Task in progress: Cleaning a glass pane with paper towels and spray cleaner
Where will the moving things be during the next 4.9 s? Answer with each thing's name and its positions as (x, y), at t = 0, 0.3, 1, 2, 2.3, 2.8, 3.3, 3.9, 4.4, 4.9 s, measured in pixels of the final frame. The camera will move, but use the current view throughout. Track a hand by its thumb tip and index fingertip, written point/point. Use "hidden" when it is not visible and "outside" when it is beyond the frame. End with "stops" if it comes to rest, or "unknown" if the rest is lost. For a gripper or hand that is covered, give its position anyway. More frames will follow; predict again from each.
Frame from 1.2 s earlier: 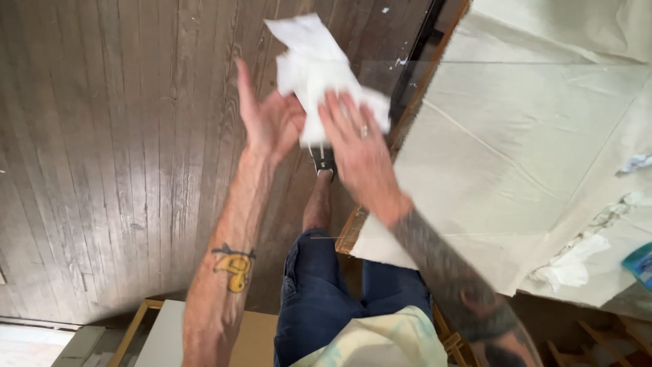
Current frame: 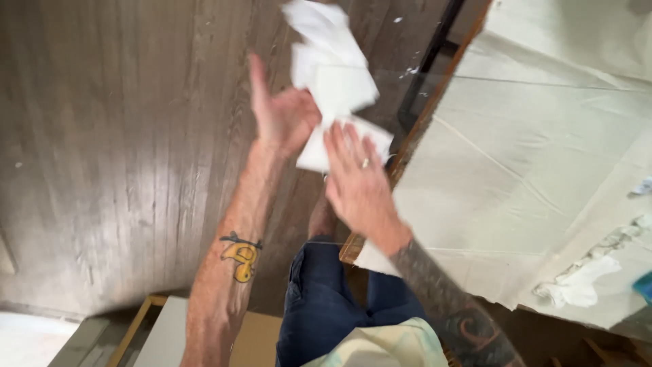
left hand: (251, 62)/(343, 63) (256, 65)/(353, 71) (282, 81)/(327, 86) (292, 108)/(295, 102) (298, 94)/(332, 89) (221, 93)/(299, 101) (275, 78)/(360, 89) (265, 83)/(352, 84) (251, 95)/(331, 98) (242, 97)/(313, 87)
right hand: (329, 176)/(327, 132) (332, 165)/(328, 121) (330, 135)/(325, 91) (397, 155)/(397, 130) (336, 134)/(314, 108) (396, 127)/(381, 102) (349, 128)/(325, 103) (332, 145)/(313, 124) (345, 113)/(336, 94) (366, 184)/(333, 170)

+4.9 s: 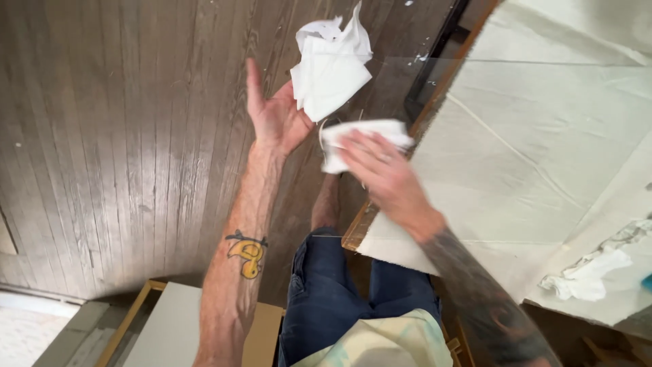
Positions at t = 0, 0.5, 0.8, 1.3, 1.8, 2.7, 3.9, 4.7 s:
left hand: (249, 69)/(322, 62) (302, 160)/(313, 154) (296, 39)/(375, 64) (254, 88)/(317, 91) (256, 95)/(321, 85) (261, 110)/(312, 92) (257, 125)/(315, 103) (301, 128)/(319, 94)
right hand: (375, 166)/(341, 150) (455, 175)/(456, 150) (455, 173)/(449, 151) (447, 130)/(440, 102) (511, 129)/(526, 81) (454, 128)/(468, 97) (534, 116)/(562, 93) (368, 239)/(361, 224)

